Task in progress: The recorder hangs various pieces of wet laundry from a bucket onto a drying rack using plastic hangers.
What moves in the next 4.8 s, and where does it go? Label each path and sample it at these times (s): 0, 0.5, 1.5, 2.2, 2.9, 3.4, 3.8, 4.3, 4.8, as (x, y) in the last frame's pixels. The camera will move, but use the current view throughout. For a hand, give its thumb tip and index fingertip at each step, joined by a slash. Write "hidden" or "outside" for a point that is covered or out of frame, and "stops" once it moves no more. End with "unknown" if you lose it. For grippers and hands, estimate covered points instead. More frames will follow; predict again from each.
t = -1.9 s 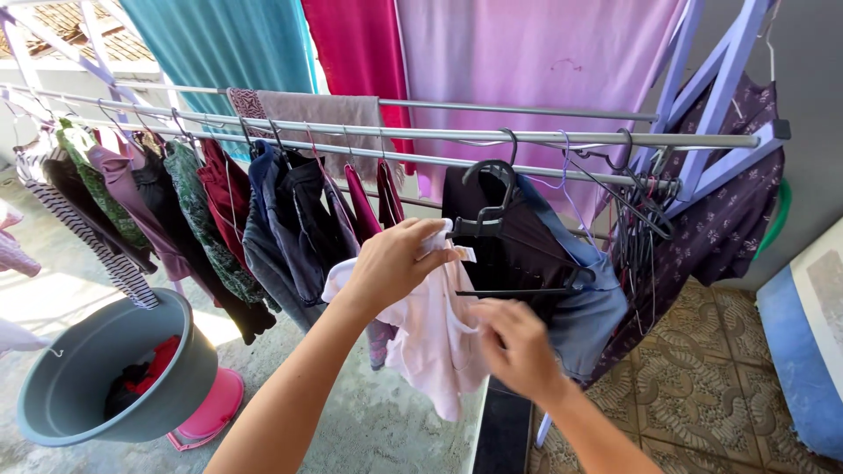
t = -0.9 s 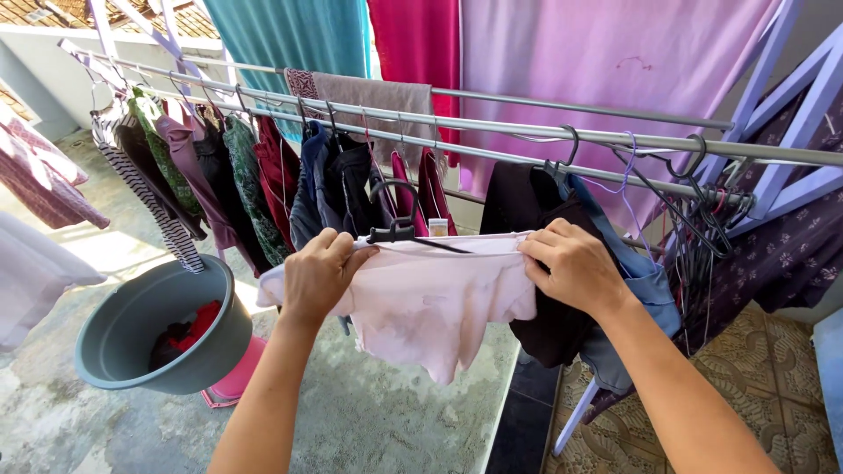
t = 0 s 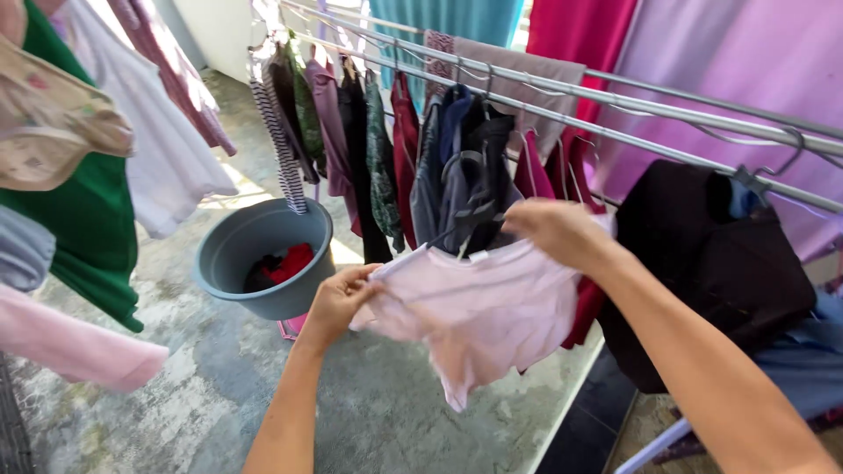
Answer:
pale pink T-shirt: (477, 305) (458, 275) (439, 256) (445, 265) (421, 210) (372, 227) (388, 273) (423, 235) (426, 280)
black plastic hanger: (474, 215) (469, 170) (443, 195) (406, 144) (378, 54) (259, 140) (317, 138) (357, 161) (425, 191)
left hand: (379, 289)/(377, 271) (348, 269)/(348, 271) (356, 238)/(328, 204) (382, 162)/(364, 171) (356, 86)/(343, 129) (249, 167)/(254, 196) (301, 161)/(295, 188) (330, 179)/(319, 183) (383, 206)/(383, 207)
right hand: (512, 225)/(513, 218) (494, 198)/(496, 193) (476, 208)/(476, 199) (596, 244)/(597, 237) (524, 261)/(503, 269) (532, 247)/(528, 246) (529, 290)/(537, 284) (539, 211)/(536, 211) (483, 193)/(476, 188)

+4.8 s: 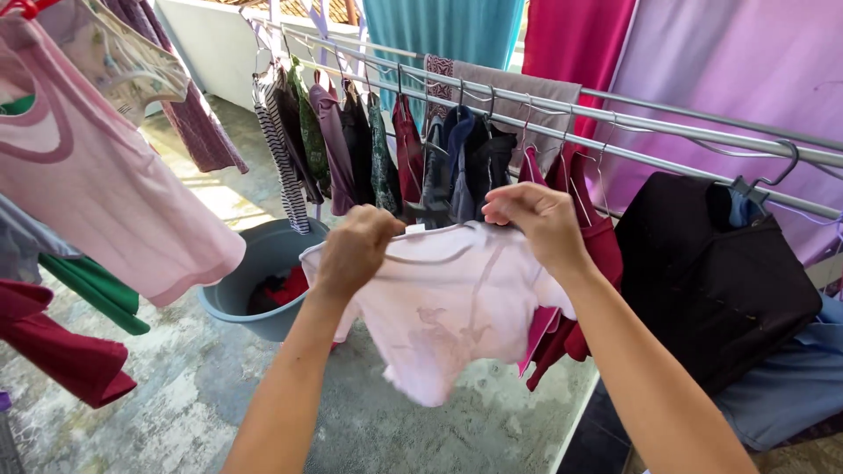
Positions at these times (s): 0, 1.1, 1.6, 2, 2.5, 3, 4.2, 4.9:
pale pink T-shirt: (441, 296) (518, 303) (815, 355) (750, 345) (625, 275) (654, 256) stops
black plastic hanger: (435, 211) (573, 214) outside (769, 211) (657, 185) hidden hidden hidden
black shorts: (263, 298) (263, 298) (263, 298) (263, 298) (263, 298) (263, 298) (263, 298) (268, 318)
left hand: (395, 226)/(395, 226) (425, 235)/(439, 241) (575, 226)/(567, 212) (608, 272)/(594, 246) (619, 266)/(602, 240) (523, 211)/(496, 183) (277, 306)/(259, 307) (283, 330)/(268, 338)
right hand: (491, 211)/(484, 207) (601, 257)/(603, 232) outside (819, 264)/(823, 255) (671, 209)/(675, 206) (529, 206)/(536, 173) (284, 296)/(280, 283) (289, 328)/(288, 324)

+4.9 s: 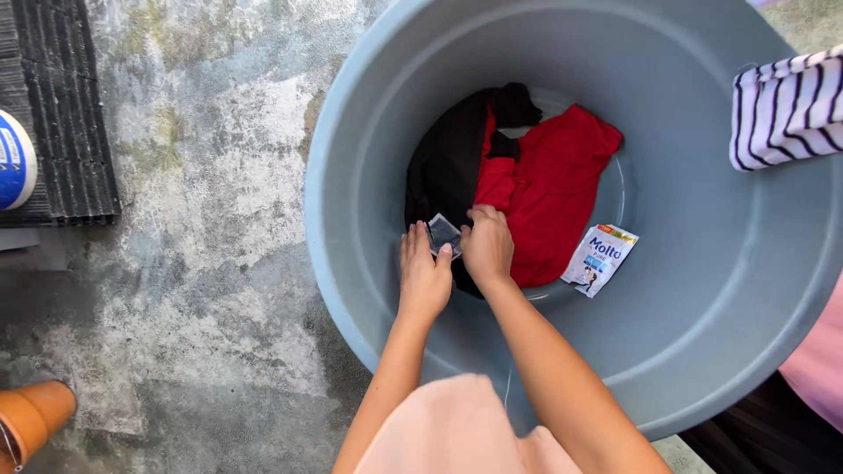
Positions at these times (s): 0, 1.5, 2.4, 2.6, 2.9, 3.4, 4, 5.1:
black shorts: (448, 171) outside hidden hidden hidden hidden hidden hidden
left hand: (447, 247)/(417, 221) outside unknown
right hand: (462, 229)/(467, 215) outside unknown

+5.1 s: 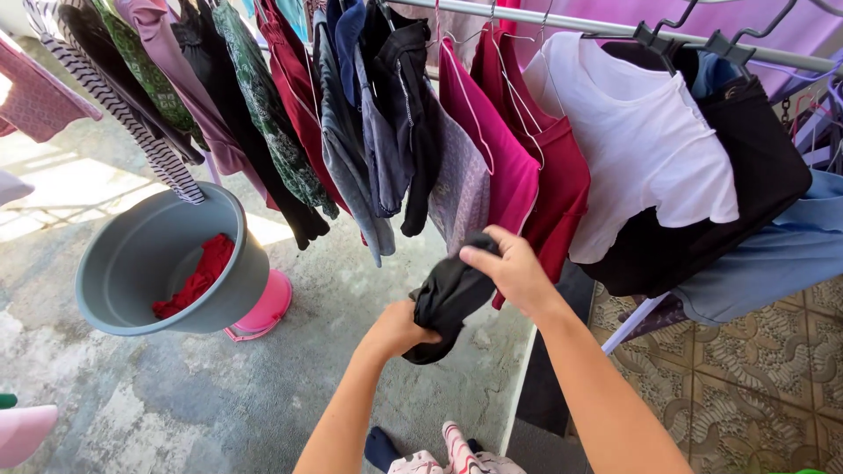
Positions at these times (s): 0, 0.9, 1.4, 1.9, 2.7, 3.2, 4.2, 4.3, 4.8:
black shorts: (448, 300) (459, 305) (463, 279) (469, 296) (468, 302) (448, 258) (448, 283) (449, 291) (448, 263)
left hand: (436, 344)/(430, 320) (417, 290)/(415, 299) (428, 283)/(429, 265) (431, 225)/(456, 228) (431, 233)/(447, 235) (375, 228)/(380, 228) (401, 283)/(417, 278) (388, 259)/(407, 254) (401, 266)/(402, 273)
right hand: (467, 252)/(466, 251) (470, 227)/(461, 228) (479, 216)/(468, 215) (469, 279)/(464, 230) (479, 228)/(482, 214) (539, 197)/(537, 189) (467, 218)/(480, 211) (464, 254)/(473, 220) (494, 215)/(472, 220)

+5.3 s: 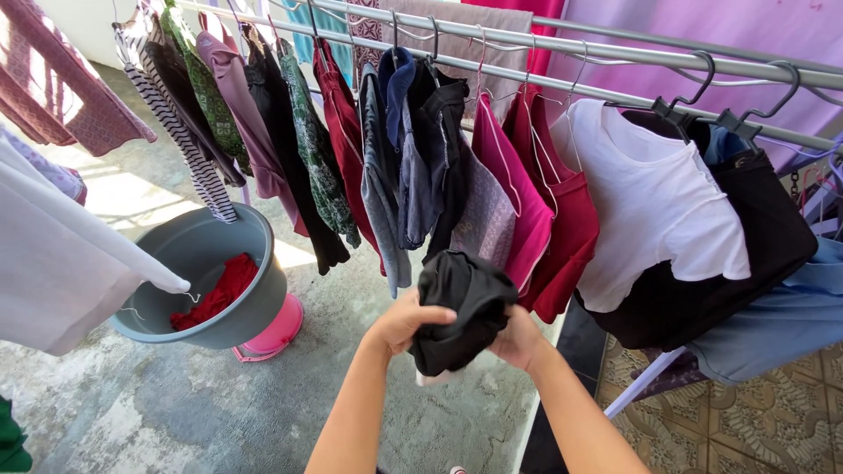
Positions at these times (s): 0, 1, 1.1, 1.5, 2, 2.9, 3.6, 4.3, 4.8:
black shorts: (461, 313) (425, 262) (432, 233) (397, 234) (375, 281) (559, 341) (704, 333) (779, 341) (726, 340)
thin black hanger: hidden hidden hidden hidden hidden hidden outside (818, 205) (818, 205)
left hand: (442, 301)/(449, 278) (360, 290)/(310, 272) (374, 267)/(315, 252) (284, 242)/(271, 230) (264, 296)/(289, 249) (471, 242)/(483, 244) (763, 265)/(752, 240) (783, 278)/(786, 262) (769, 272)/(776, 256)
right hand: (496, 308)/(479, 309) (537, 301)/(550, 272) (527, 266)/(541, 243) (484, 208)/(516, 192) (467, 257)/(488, 247) (732, 328)/(733, 320) outside (838, 228)/(828, 219) (800, 250)/(790, 242)

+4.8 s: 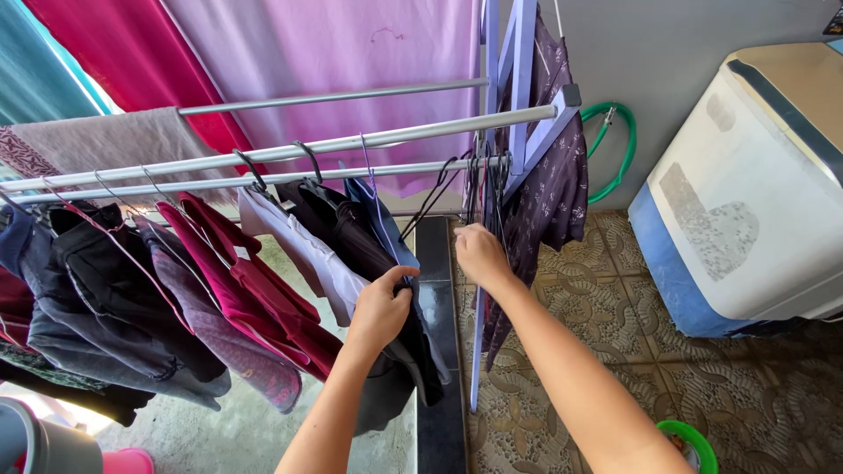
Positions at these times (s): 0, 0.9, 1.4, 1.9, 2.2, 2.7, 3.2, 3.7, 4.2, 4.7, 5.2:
black shorts: (393, 369) (396, 369) (371, 380) outside outside outside outside outside (462, 436) (680, 440) (483, 318)
silver wire hanger: hidden hidden (522, 316) (272, 299) (130, 397) outside outside (76, 374) (463, 308) (611, 287) (443, 188)
blue garment on purple hanger: (395, 244) (395, 244) (395, 244) (395, 244) (395, 244) (395, 244) (395, 244) (395, 244) (395, 244) (433, 315) (403, 345)
left hand: (405, 290)/(412, 269) (403, 293)/(411, 272) (340, 313)/(330, 315) (179, 345)/(210, 351) outside outside outside outside (348, 321)/(356, 305) (433, 308)/(428, 278) (408, 321)/(411, 286)
right hand: (460, 238)/(458, 230) (468, 235)/(471, 218) (525, 308)/(516, 300) (318, 309)/(308, 332) (161, 366)/(171, 393) (24, 464)/(61, 473) outside (244, 376)/(261, 371) (580, 378)/(568, 344) (781, 379)/(748, 350) (497, 229)/(493, 227)

